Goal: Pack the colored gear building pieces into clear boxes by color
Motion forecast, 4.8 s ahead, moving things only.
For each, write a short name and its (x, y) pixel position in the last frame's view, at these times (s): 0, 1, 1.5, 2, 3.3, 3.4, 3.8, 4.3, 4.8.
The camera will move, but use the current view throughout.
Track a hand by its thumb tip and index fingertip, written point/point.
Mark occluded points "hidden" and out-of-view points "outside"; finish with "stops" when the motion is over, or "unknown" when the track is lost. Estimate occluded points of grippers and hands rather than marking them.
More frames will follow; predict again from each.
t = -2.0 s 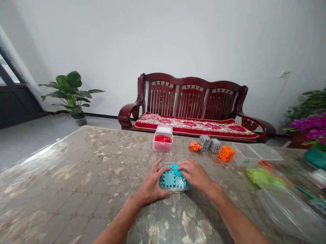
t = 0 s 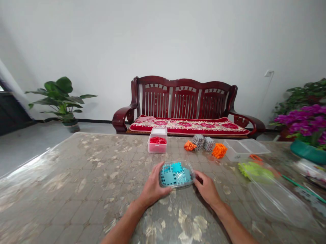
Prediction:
clear box of teal gear pieces: (176, 176) (178, 172) (183, 177) (177, 175) (183, 176) (182, 176) (179, 175) (174, 176) (179, 173)
pale teal gear piece: (168, 177) (168, 177) (168, 177) (174, 172) (175, 172) (175, 172) (171, 167) (171, 160) hidden
left hand: (169, 188)/(164, 163) (167, 176)/(163, 170) (169, 186)/(171, 181) (168, 172)/(172, 168) (172, 173)/(174, 167) (171, 172)/(173, 168) (169, 166)/(170, 164) (166, 161)/(165, 161) (169, 169)/(170, 169)
right hand: (194, 178)/(190, 172) (195, 181)/(191, 171) (203, 168)/(198, 162) (180, 171)/(178, 168) (198, 164)/(195, 160) (194, 166)/(189, 163) (185, 168)/(181, 166) (178, 172)/(177, 170) (184, 181)/(180, 181)

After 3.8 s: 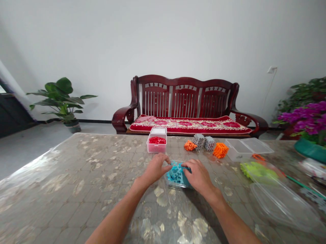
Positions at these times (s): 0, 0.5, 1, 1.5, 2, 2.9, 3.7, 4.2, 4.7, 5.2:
pale teal gear piece: (170, 168) (169, 160) hidden hidden hidden hidden hidden hidden hidden hidden
left hand: (169, 167)/(169, 165) (165, 162)/(164, 161) (168, 170)/(170, 170) (168, 171)/(172, 172) (170, 171)/(172, 172) (163, 168)/(167, 166) (167, 171)/(170, 171) (167, 172)/(168, 172) (169, 170)/(170, 172) (164, 171)/(167, 172)
right hand: (185, 169)/(181, 167) (178, 172)/(177, 171) (183, 182)/(179, 183) (184, 181)/(180, 181) (185, 181)/(181, 181) (177, 176)/(173, 178) (190, 170)/(188, 162) (189, 170)/(187, 161) (180, 165)/(176, 167) (178, 166)/(177, 163)

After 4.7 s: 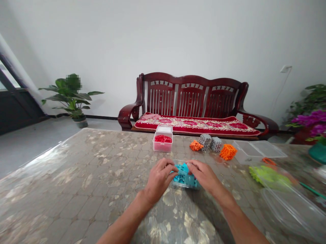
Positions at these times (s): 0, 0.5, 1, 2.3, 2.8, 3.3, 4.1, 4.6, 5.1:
left hand: (176, 170)/(178, 172) (171, 171)/(173, 171) (172, 173)/(176, 169) (169, 170)/(173, 163) (171, 172)/(175, 166) (172, 174)/(176, 167) (173, 176)/(177, 170) (173, 174)/(178, 169) (174, 172)/(178, 167)
right hand: (187, 165)/(183, 166) (185, 166)/(184, 162) (189, 166)/(186, 165) (183, 172)/(180, 162) (179, 172)/(175, 167) (180, 177)/(176, 169) (194, 165)/(190, 160) (206, 168)/(203, 164) (205, 170)/(201, 167)

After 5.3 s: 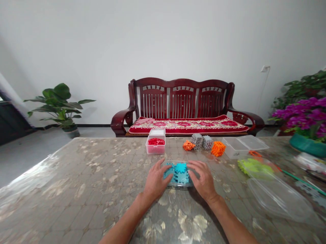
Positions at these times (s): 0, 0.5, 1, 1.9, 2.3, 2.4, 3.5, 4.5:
pale teal gear piece: (171, 171) hidden hidden (167, 165) (157, 163) (156, 163) (159, 166) (168, 170)
left hand: (169, 175)/(171, 166) (170, 174)/(171, 165) (168, 176)/(169, 173) (166, 172)/(163, 174) (154, 162)/(154, 167) (154, 162)/(153, 167) (158, 164)/(158, 168) (165, 164)/(167, 164)
right hand: (190, 170)/(187, 166) (186, 173)/(183, 168) (181, 164)/(177, 163) (175, 162)/(174, 161) (175, 169)/(173, 170) (174, 172)/(172, 172) (178, 169)/(173, 166) (191, 166)/(187, 166)

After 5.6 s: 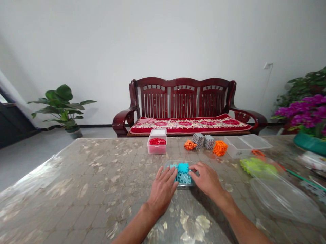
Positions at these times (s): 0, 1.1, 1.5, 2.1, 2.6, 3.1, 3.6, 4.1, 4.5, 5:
small clear plastic lid: (261, 167) (261, 167) (261, 167) (261, 167) (261, 167) (261, 167) (261, 167) (262, 166) (262, 166) (249, 163)
left hand: (176, 181)/(179, 171) (177, 183)/(180, 172) (178, 185)/(181, 173) (166, 179)/(163, 159) (180, 189)/(171, 160) (180, 186)/(169, 160) (173, 185)/(167, 163) (171, 184)/(172, 169) stops
right hand: (191, 172)/(189, 170) (196, 168)/(191, 170) (189, 178)/(187, 181) (203, 168)/(199, 168) (199, 173)/(198, 166) (206, 170)/(201, 167) (224, 167)/(220, 161) (249, 174)/(253, 167) (252, 173)/(251, 168) (261, 162)/(259, 153)

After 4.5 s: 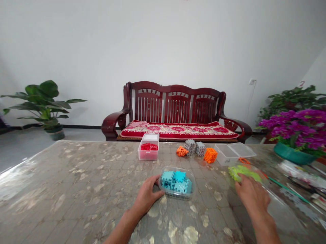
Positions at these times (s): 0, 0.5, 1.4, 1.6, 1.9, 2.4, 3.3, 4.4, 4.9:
small clear plastic lid: (248, 174) (236, 171) (209, 177) (208, 179) (206, 184) (206, 181) (206, 174) (184, 175) (179, 181)
left hand: (160, 193)/(162, 177) (160, 193)/(162, 178) (161, 192)/(163, 178) (160, 192)/(162, 177) (157, 186)/(162, 178) (160, 182)/(162, 178) (160, 182)/(162, 179) (160, 181)/(160, 173) (172, 183)/(171, 167)
right hand: (239, 181)/(238, 176) (246, 170)/(245, 161) (221, 189)/(216, 186) (222, 192)/(215, 183) (213, 184)/(213, 179) (219, 187)/(215, 182) (219, 176)/(216, 170) (197, 165)/(194, 160) (191, 170)/(187, 163)

